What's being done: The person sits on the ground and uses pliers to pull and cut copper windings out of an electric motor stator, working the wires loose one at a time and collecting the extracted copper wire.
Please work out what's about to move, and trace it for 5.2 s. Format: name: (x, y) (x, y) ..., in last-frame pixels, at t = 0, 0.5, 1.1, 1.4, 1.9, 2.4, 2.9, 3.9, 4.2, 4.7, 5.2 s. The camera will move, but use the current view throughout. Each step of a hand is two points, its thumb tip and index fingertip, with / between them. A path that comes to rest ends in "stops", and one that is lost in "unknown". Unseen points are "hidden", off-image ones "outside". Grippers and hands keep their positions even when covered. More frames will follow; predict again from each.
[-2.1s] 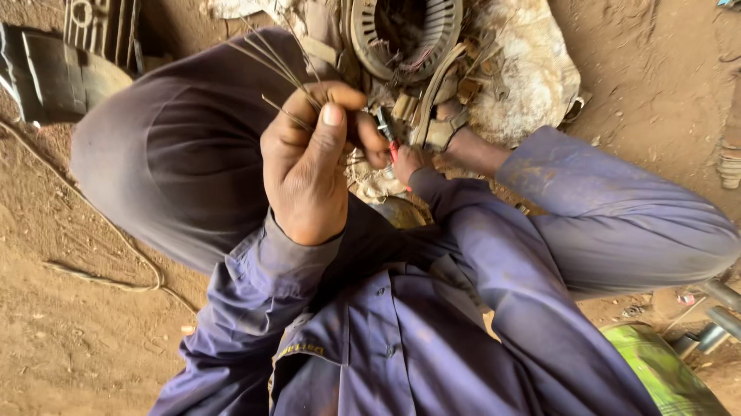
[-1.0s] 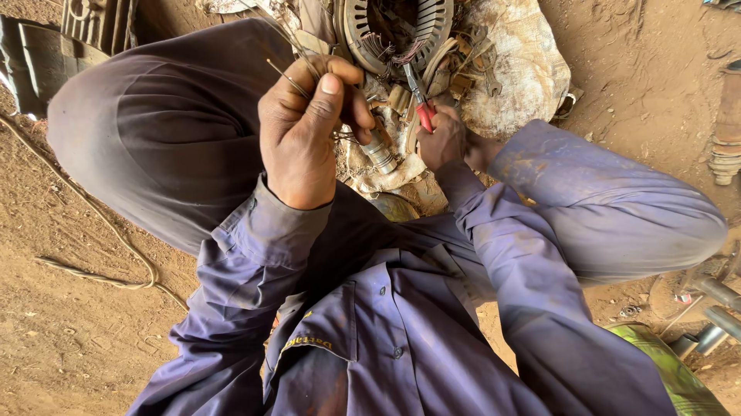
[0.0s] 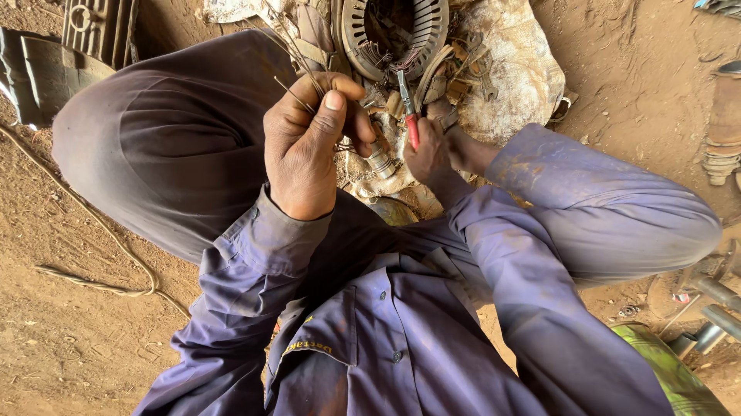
red-handled pliers: (410, 113) (402, 111) (523, 181) (460, 199) (429, 154) (413, 119) (411, 115) (440, 193) (415, 203) (409, 154) (391, 159)
bundle of copper wire strands: (310, 83) (309, 71) (339, 83) (394, 94) (304, 59) (364, 77) (363, 78) (379, 110) (372, 98) (348, 85) (362, 83)
left hand: (336, 93)/(360, 93) (325, 86)/(351, 95) (353, 83)/(373, 95) (399, 107)/(412, 108) (312, 56)/(334, 62) (348, 70)/(368, 80) (360, 75)/(380, 86) (395, 108)/(399, 123) (383, 108)/(389, 119) (362, 88)/(369, 99) (363, 85)/(373, 94)
right hand: (413, 136)/(419, 125) (399, 148)/(405, 143) (497, 217)/(495, 189) (456, 234)/(448, 204) (420, 169)/(418, 166) (416, 141)/(425, 124) (414, 137)/(429, 104) (444, 225)/(448, 195) (428, 232)/(426, 196) (404, 167)/(407, 151) (389, 82)/(396, 74)

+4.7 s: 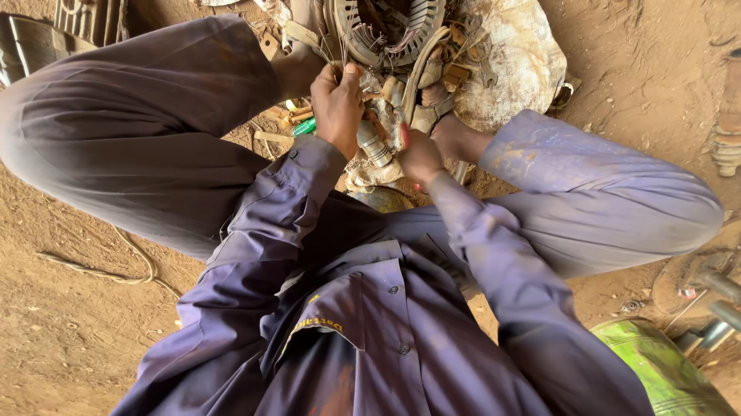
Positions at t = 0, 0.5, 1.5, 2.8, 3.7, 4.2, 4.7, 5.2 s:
red-handled pliers: (403, 133) (384, 137) stops
bundle of copper wire strands: (340, 60) (354, 58) (353, 60) (361, 57) (352, 47) (370, 37) (358, 46) (360, 50)
left hand: (355, 63)/(362, 75) (355, 60)/(366, 69) (363, 65)/(371, 81) (369, 67)/(377, 83) (360, 60)/(374, 68) (379, 56)/(394, 71) (367, 61)/(380, 73) (370, 66)/(384, 74)
right hand: (400, 150)/(404, 133) (384, 60)/(390, 52) (450, 43)/(448, 53) (394, 31)/(386, 24) (400, 22)/(394, 23) (401, 21)/(391, 27) (401, 34)/(395, 30) (391, 51)/(392, 40)

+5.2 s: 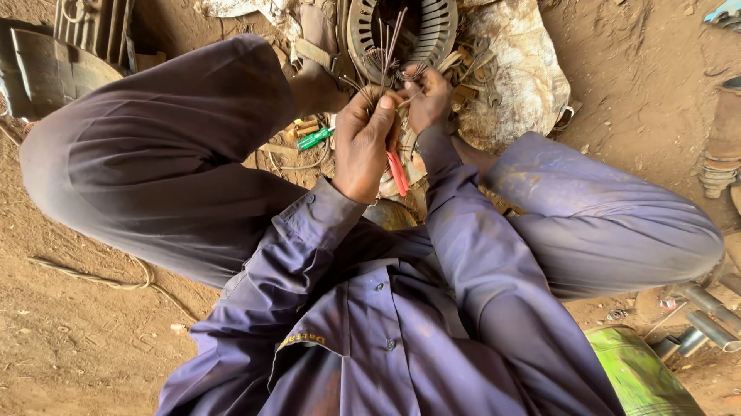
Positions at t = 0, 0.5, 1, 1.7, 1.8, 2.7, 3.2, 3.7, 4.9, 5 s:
bundle of copper wire strands: (380, 83) (381, 82) (382, 82) (390, 88) (390, 85) (390, 83) (392, 88) (378, 85) (343, 63) (368, 71)
left hand: (389, 99)/(402, 106) (390, 95)/(400, 106) (392, 98)/(403, 109) (399, 100)/(408, 114) (398, 99)/(408, 112) (395, 99)/(405, 110) (399, 103)/(408, 119) (390, 96)/(401, 106) (356, 76)/(371, 94) (360, 78)/(372, 98)
right hand: (402, 73)/(404, 62) (400, 62)/(409, 67) (417, 44)/(417, 44) (405, 70)/(402, 58) (405, 71)/(401, 54) (413, 64)/(410, 65) (407, 65)/(400, 62) (419, 50)/(406, 45) (443, 70)/(428, 66) (424, 57)/(413, 43)

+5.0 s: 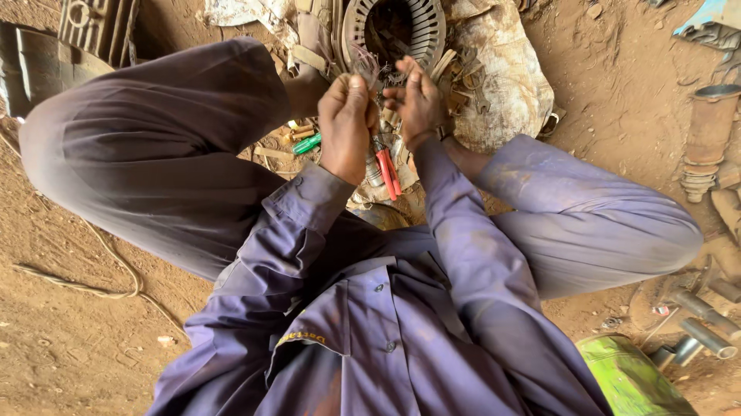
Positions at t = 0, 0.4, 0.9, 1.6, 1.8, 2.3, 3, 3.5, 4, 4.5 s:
bundle of copper wire strands: (362, 69) (364, 71) (383, 71) (341, 69) (347, 65) (341, 68) (343, 69) (351, 75) (366, 74) (367, 74)
left hand: (355, 76)/(366, 96) (364, 78)/(374, 98) (383, 84)/(383, 105) (336, 71)/(349, 91) (348, 76)/(356, 95) (343, 80)/(351, 98) (347, 78)/(358, 98) (355, 84)/(365, 103) (366, 87)/(379, 104) (368, 85)/(381, 103)
right hand: (416, 62)/(405, 50) (414, 45)/(400, 60) (452, 86)/(432, 105) (383, 84)/(364, 95) (380, 72)/(369, 78) (396, 62)/(394, 68) (400, 57)/(399, 68) (397, 75)/(398, 85) (402, 81)/(400, 73) (391, 84)/(400, 87)

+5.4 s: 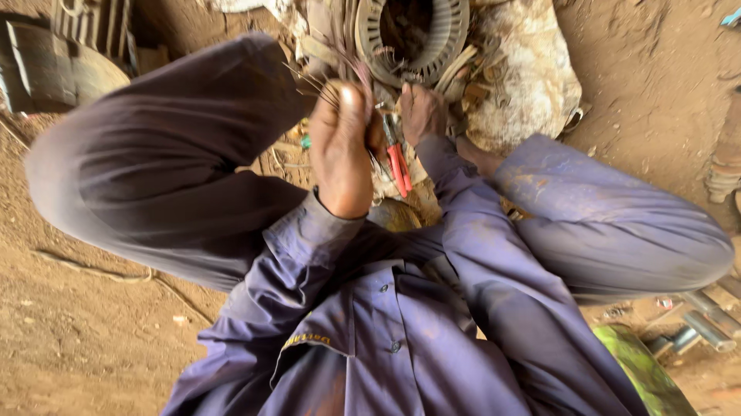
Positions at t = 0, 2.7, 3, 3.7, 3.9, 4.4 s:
red-handled pliers: (394, 150) (394, 150) (395, 151) (409, 132) (408, 127) (408, 123)
right hand: (399, 72)/(403, 95) (422, 186)/(427, 159) (393, 153)/(400, 153) (409, 127)/(405, 138) (413, 124)/(407, 136) (414, 111)/(403, 131)

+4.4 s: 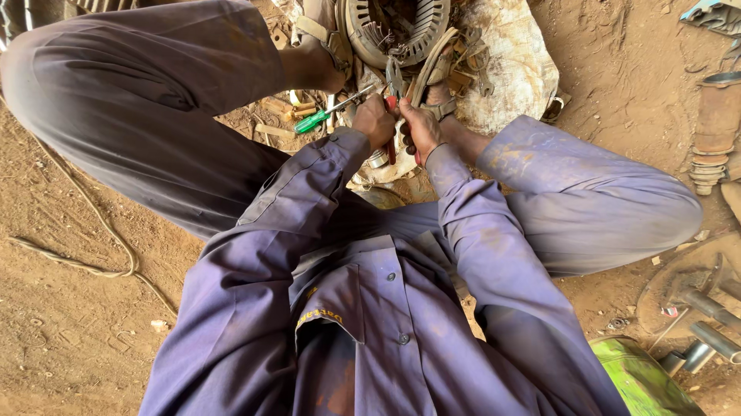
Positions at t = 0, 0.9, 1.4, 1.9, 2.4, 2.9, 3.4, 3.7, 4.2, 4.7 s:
red-handled pliers: (395, 102) (403, 101) (471, 137) (403, 143) (399, 106) (400, 105) (398, 103) (398, 99) (401, 103) (410, 155)
left hand: (403, 102)/(387, 102) (416, 61)/(418, 78) (488, 108)/(496, 109) (363, 58)/(366, 50) (379, 75)/(378, 79) (384, 75)/(387, 83) (383, 74)/(385, 81) (382, 73)/(383, 77) (381, 69)/(386, 73) (397, 81)/(406, 79)
right hand: (400, 87)/(389, 110) (394, 134)/(411, 116) (448, 192)/(470, 143) (389, 171)/(403, 149) (388, 122)/(394, 116) (389, 126)/(397, 114) (388, 123)/(395, 114) (386, 121)/(393, 111) (390, 133)/(395, 123) (400, 188)/(409, 168)

